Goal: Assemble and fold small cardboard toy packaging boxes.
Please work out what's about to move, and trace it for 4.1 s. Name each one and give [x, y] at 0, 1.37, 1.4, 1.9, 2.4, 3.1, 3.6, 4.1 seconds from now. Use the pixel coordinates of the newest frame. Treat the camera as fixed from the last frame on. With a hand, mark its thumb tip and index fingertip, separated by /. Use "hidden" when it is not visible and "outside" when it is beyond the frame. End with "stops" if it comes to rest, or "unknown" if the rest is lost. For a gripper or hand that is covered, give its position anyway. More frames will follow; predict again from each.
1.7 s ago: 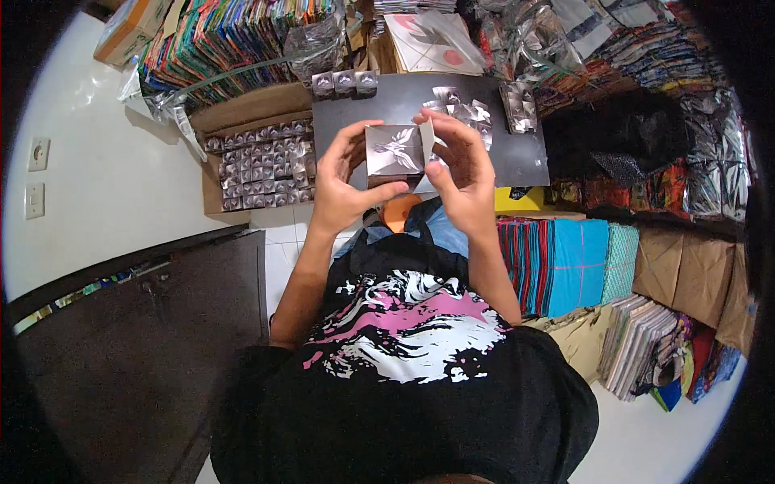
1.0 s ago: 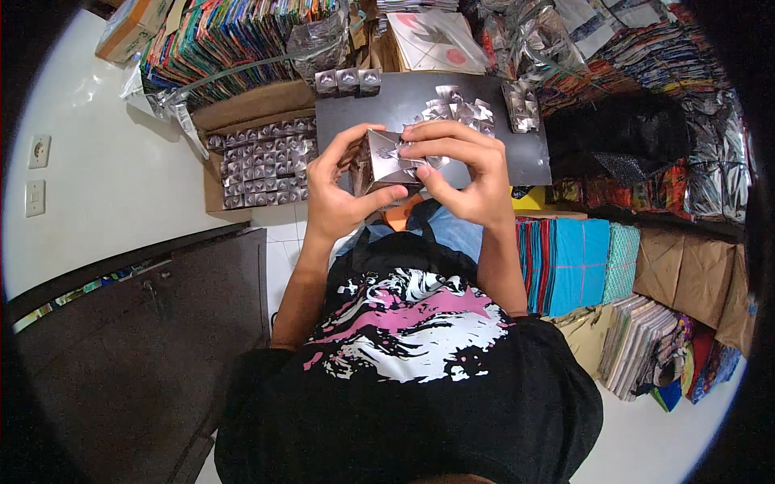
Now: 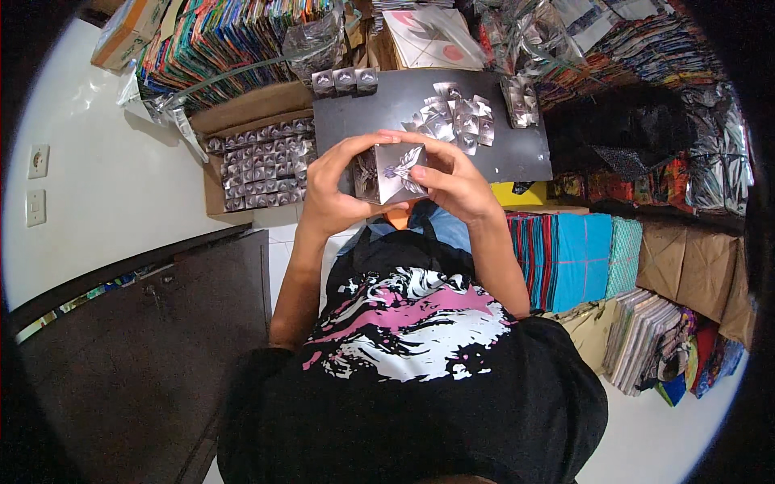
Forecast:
small silver printed cardboard box: [394, 172] [378, 165] [378, 165] [385, 167] [367, 162] [369, 151] [348, 152] [387, 165]
left hand: [408, 202]/[388, 138] [343, 142]/[382, 137] [344, 141]/[377, 135] [383, 167]/[382, 132] [359, 149]/[369, 132] [360, 145]/[362, 122] [337, 135]/[341, 121] [381, 158]/[377, 128]
right hand: [407, 175]/[386, 136] [384, 183]/[378, 125] [384, 180]/[379, 125] [382, 170]/[372, 143] [403, 157]/[395, 125] [404, 179]/[394, 173] [417, 178]/[417, 178] [393, 168]/[382, 128]

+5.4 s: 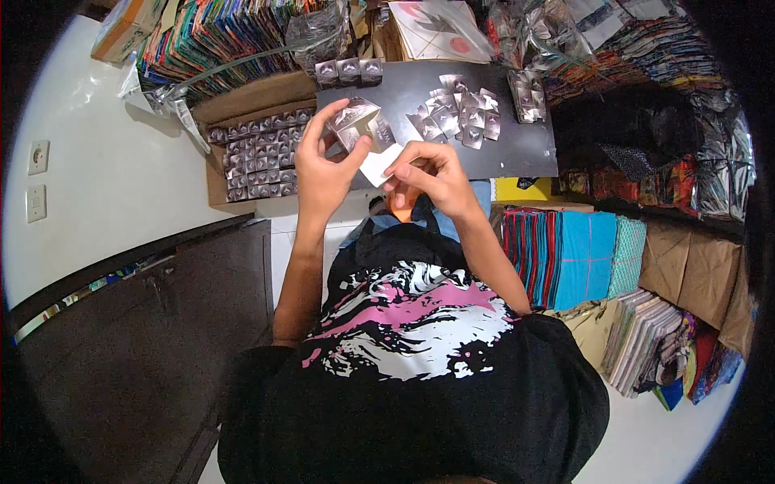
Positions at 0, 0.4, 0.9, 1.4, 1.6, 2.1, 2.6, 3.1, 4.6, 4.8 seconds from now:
small silver printed cardboard box: [362, 131] [358, 129] [381, 145] [378, 151] [366, 155] [365, 156] [371, 161] [370, 159] [380, 161] [380, 159]
left hand: [367, 139]/[348, 104] [361, 132]/[338, 100] [371, 153]/[368, 120] [380, 179]/[363, 139] [375, 181]/[361, 135] [382, 180]/[357, 131] [388, 187]/[372, 129] [384, 188]/[372, 130] [386, 166]/[388, 145] [383, 160]/[387, 142]
right hand: [393, 171]/[389, 175] [387, 168]/[386, 156] [401, 128]/[405, 123] [398, 139]/[401, 126] [390, 148]/[391, 130] [378, 181]/[380, 130] [376, 182]/[381, 134] [376, 187]/[382, 133] [394, 154]/[384, 148] [391, 150]/[381, 145]

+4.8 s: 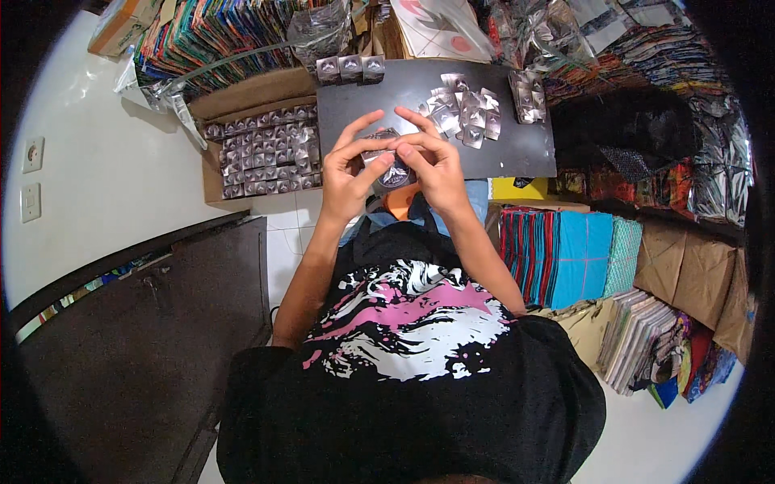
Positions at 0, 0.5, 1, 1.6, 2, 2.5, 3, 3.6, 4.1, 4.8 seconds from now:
small silver printed cardboard box: [386, 159] [385, 156] [395, 157] [398, 163] [383, 159] [412, 97] [395, 68] stops
left hand: [390, 159]/[394, 141] [388, 158]/[392, 142] [398, 172]/[402, 151] [399, 173]/[405, 150] [379, 158]/[377, 127] [378, 126]/[350, 85] [366, 88]/[353, 56] [365, 83]/[357, 57] [353, 92]/[346, 48] [338, 83]/[335, 55]
right hand: [398, 149]/[388, 144] [398, 153]/[390, 146] [407, 167]/[402, 152] [411, 172]/[405, 159] [391, 195]/[389, 135] [415, 116]/[416, 88] [390, 85]/[390, 56] [388, 81]/[385, 54] [438, 97]/[445, 72] [435, 162]/[446, 139]

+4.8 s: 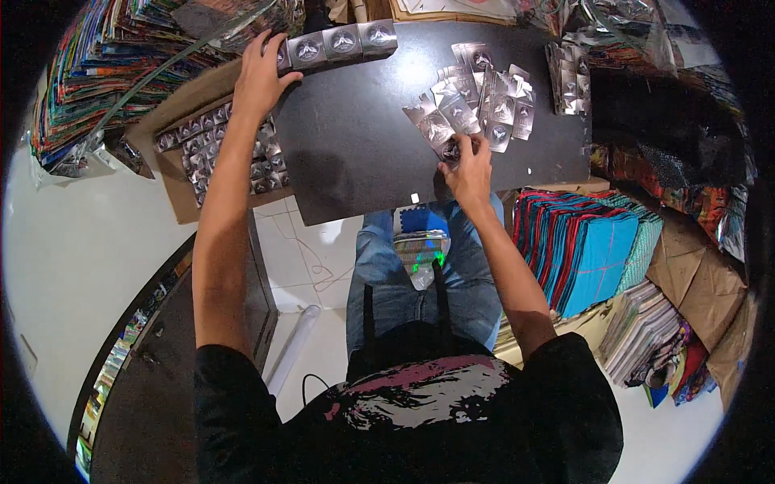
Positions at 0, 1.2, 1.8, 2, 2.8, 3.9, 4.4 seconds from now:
small silver printed cardboard box: [435, 127] [408, 182] [480, 175] [498, 162] [492, 147] [468, 159] [483, 170]
left hand: [296, 70]/[284, 32] [412, 278]/[463, 161] [518, 315]/[569, 176] [552, 285]/[578, 157] [545, 200]/[530, 167] [522, 237]/[492, 163] [512, 235]/[515, 167]
right hand: [443, 167]/[459, 137] [456, 284]/[489, 223] [568, 232]/[584, 187] [587, 225]/[604, 182] [595, 199]/[585, 144] [553, 247]/[563, 206] [592, 248]/[601, 165]

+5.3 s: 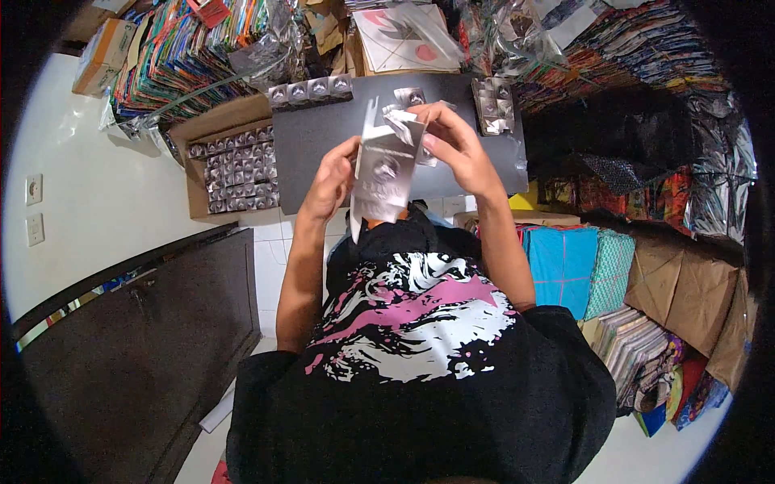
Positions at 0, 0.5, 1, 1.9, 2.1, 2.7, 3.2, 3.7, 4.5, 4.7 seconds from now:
small silver printed cardboard box: [386, 165] [402, 152] [393, 142] [389, 123] [389, 125] [395, 126] [391, 138] [394, 131] [401, 130] [400, 129]
left hand: [350, 161]/[379, 141] [414, 187]/[378, 105] [407, 179]/[358, 113] [379, 145]/[374, 137] [385, 145]/[374, 128] [398, 160]/[374, 122] [391, 172]/[377, 130] [403, 166]/[383, 143] [392, 165]/[381, 142] [390, 166]/[380, 142]
right hand: [420, 140]/[414, 126] [439, 143]/[424, 112] [410, 146]/[409, 133] [400, 147]/[407, 137] [402, 137]/[413, 128] [411, 138]/[405, 115] [404, 163]/[398, 145] [404, 157]/[410, 147] [404, 161]/[407, 149] [404, 161]/[404, 151]

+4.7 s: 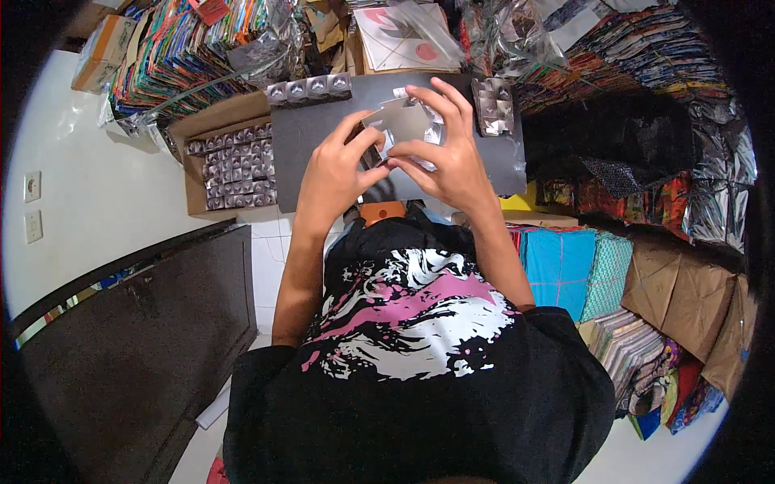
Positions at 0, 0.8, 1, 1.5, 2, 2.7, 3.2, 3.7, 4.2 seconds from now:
small silver printed cardboard box: [397, 131] [401, 152] [411, 176] [405, 181] [399, 174] [398, 178] [393, 170] [385, 166] [392, 175]
left hand: [387, 167]/[376, 144] [393, 179]/[381, 145] [395, 196]/[401, 163] [398, 202]/[399, 156] [398, 200]/[394, 152] [397, 202]/[394, 155] [392, 195]/[384, 145] [386, 190]/[377, 142] [393, 202]/[382, 146]
right hand: [401, 162]/[401, 153] [436, 131]/[428, 107] [432, 150]/[421, 142] [422, 177]/[417, 163] [420, 164]/[417, 152] [411, 162]/[412, 151] [413, 167]/[416, 141] [408, 162]/[412, 139] [419, 165]/[413, 149]

